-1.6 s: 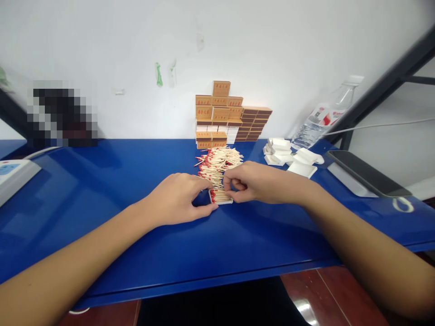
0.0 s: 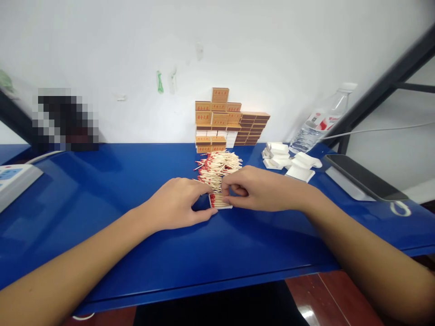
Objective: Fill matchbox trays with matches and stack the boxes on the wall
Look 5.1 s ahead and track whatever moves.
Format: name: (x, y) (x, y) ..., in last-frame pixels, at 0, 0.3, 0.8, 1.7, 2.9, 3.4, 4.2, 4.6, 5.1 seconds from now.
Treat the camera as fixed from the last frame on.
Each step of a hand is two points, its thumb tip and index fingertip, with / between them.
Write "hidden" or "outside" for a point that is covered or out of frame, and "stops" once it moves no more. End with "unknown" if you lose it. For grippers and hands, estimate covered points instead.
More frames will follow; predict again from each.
white matchbox tray: (221, 202) (226, 206) (223, 201) (221, 200) (208, 164) (209, 166) (211, 165) hidden hidden
brown matchbox sleeve: (262, 115) (262, 115) (262, 115) (262, 115) (227, 154) (228, 158) (210, 165) (210, 160) (184, 142)
left hand: (214, 209)/(211, 202) (220, 214)/(216, 205) (218, 211)/(216, 201) (214, 209)/(214, 198) (202, 176)/(200, 162) (203, 177)/(201, 162) (205, 175)/(203, 159) (197, 169)/(198, 151) (180, 147)/(178, 144)
right hand: (230, 198)/(236, 200) (255, 154)/(260, 157) (276, 148)/(283, 150) (240, 139)/(242, 141) (230, 149)/(239, 165) (232, 151)/(243, 167) (214, 179)/(211, 145) (212, 181)/(214, 149) (239, 149)/(238, 155)

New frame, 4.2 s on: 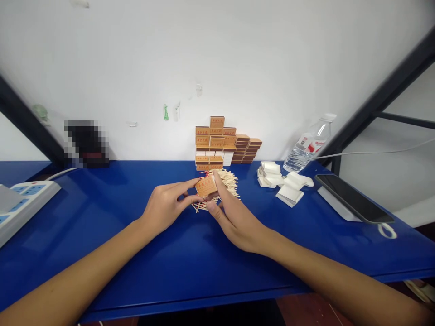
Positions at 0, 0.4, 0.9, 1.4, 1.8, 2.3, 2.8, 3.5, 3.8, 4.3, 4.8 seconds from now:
brown matchbox sleeve: (206, 187) (207, 182) (186, 161) (190, 160) stops
white matchbox tray: hidden hidden hidden hidden (281, 168) (213, 215) (204, 232) (209, 223) stops
red-tipped match: (233, 199) (233, 199) (233, 199) (233, 199) (233, 199) (234, 200) (234, 200) (234, 196) (227, 201) (211, 215) (206, 219)
left hand: (202, 196)/(201, 181) (196, 190)/(197, 173) (183, 165)/(181, 162) (182, 161)/(179, 161) (171, 174)/(173, 172) (203, 214)/(199, 202) (201, 245)/(196, 224) (210, 231)/(203, 218) (211, 228)/(204, 215) (210, 205)/(203, 216) (211, 206)/(209, 213)
right hand: (209, 200)/(208, 169) (208, 202)/(211, 171) (233, 171)/(234, 175) (263, 155)/(262, 161) (275, 168)/(274, 170) (224, 214)/(223, 218) (239, 200)/(241, 198) (237, 196)/(243, 201) (229, 202)/(236, 206) (217, 217)/(220, 217) (212, 217)/(216, 218)

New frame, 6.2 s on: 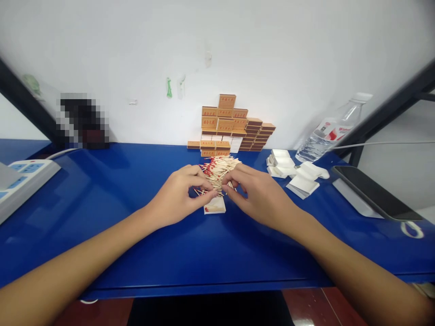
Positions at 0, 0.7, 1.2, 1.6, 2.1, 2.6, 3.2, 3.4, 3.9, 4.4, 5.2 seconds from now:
white matchbox tray: (215, 206) (215, 206) (216, 207) (216, 208) (216, 207) (216, 206) (217, 208) (219, 211) (220, 214) (220, 212) (218, 209)
small bunch of red-tipped matches: hidden hidden hidden hidden hidden hidden hidden hidden (230, 185) (237, 185) (217, 210)
left hand: (217, 190)/(215, 194) (209, 217)/(204, 199) (212, 213)/(210, 205) (212, 212)/(211, 205) (213, 212)/(211, 204) (211, 212)/(211, 202) (210, 214)/(211, 203) (211, 219)/(210, 208) (213, 222)/(210, 211) (212, 220)/(210, 208) (212, 217)/(209, 207)
right hand: (224, 187)/(224, 190) (225, 198)/(224, 201) (215, 206)/(216, 205) (215, 208)/(216, 207) (216, 208)/(217, 209) (219, 205)/(218, 205) (223, 205)/(222, 209) (236, 180)/(238, 185) (228, 184)/(240, 191) (239, 187)/(245, 192) (220, 212)/(225, 209)

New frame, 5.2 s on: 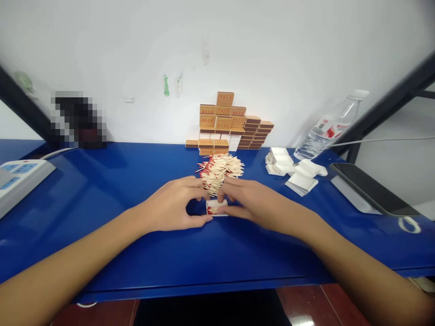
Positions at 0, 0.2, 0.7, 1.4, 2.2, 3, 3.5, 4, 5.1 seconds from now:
red-tipped match: hidden hidden hidden hidden hidden hidden hidden (238, 181) (218, 185)
right hand: (219, 212)/(224, 208) (226, 207)/(228, 207) (225, 205)/(224, 209) (221, 211)/(219, 213) (218, 211)/(220, 211) (223, 210)/(219, 211) (222, 208)/(221, 210) (242, 184)/(242, 184) (221, 184)/(220, 188)

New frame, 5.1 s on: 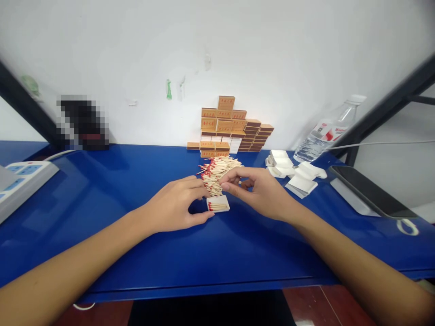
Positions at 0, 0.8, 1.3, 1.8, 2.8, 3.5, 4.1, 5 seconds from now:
white matchbox tray: (218, 204) (219, 204) (219, 205) (220, 207) (219, 207) (220, 226) (209, 215) (215, 216)
red-tipped match: hidden (237, 183) (232, 192) (220, 205) hidden hidden hidden hidden
left hand: (212, 212)/(212, 201) (214, 211)/(213, 201) (213, 213)/(215, 201) (215, 214)/(215, 204) (214, 214)/(214, 202) (210, 235)/(204, 223) (199, 225)/(195, 213) (207, 228)/(202, 216)
right hand: (223, 185)/(222, 189) (242, 182)/(244, 183) (238, 192)/(244, 196) (225, 206)/(225, 208) (225, 200)/(226, 204) (210, 197)/(212, 194) (220, 196)/(224, 198) (222, 200)/(225, 202)

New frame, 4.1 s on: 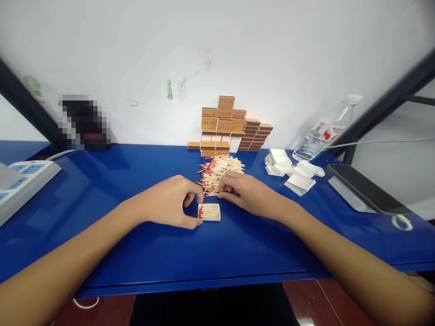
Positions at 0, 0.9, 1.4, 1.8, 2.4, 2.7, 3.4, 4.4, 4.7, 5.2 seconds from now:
white matchbox tray: (209, 213) (216, 213) (216, 212) (216, 213) (208, 213) (211, 211) (204, 214) (211, 208) (210, 207) (211, 204)
red-tipped match: (213, 194) (216, 200) (215, 206) hidden hidden hidden hidden hidden hidden hidden
red-tipped match: hidden hidden hidden hidden hidden hidden (213, 205) (224, 207) (222, 210) (214, 199)
left hand: (199, 222)/(196, 211) (208, 225)/(203, 213) (208, 223)/(203, 212) (209, 224)/(203, 212) (201, 224)/(197, 211) (203, 221)/(200, 209) (196, 225)/(195, 213) (204, 219)/(200, 207) (203, 218)/(199, 207) (205, 214)/(200, 203)
right hand: (220, 194)/(224, 196) (222, 198)/(225, 200) (222, 198)/(228, 201) (223, 194)/(229, 198) (220, 195)/(225, 199) (222, 197)/(227, 201) (220, 201)/(221, 206) (234, 203)/(233, 202) (229, 208)/(230, 210) (229, 198)/(221, 202)

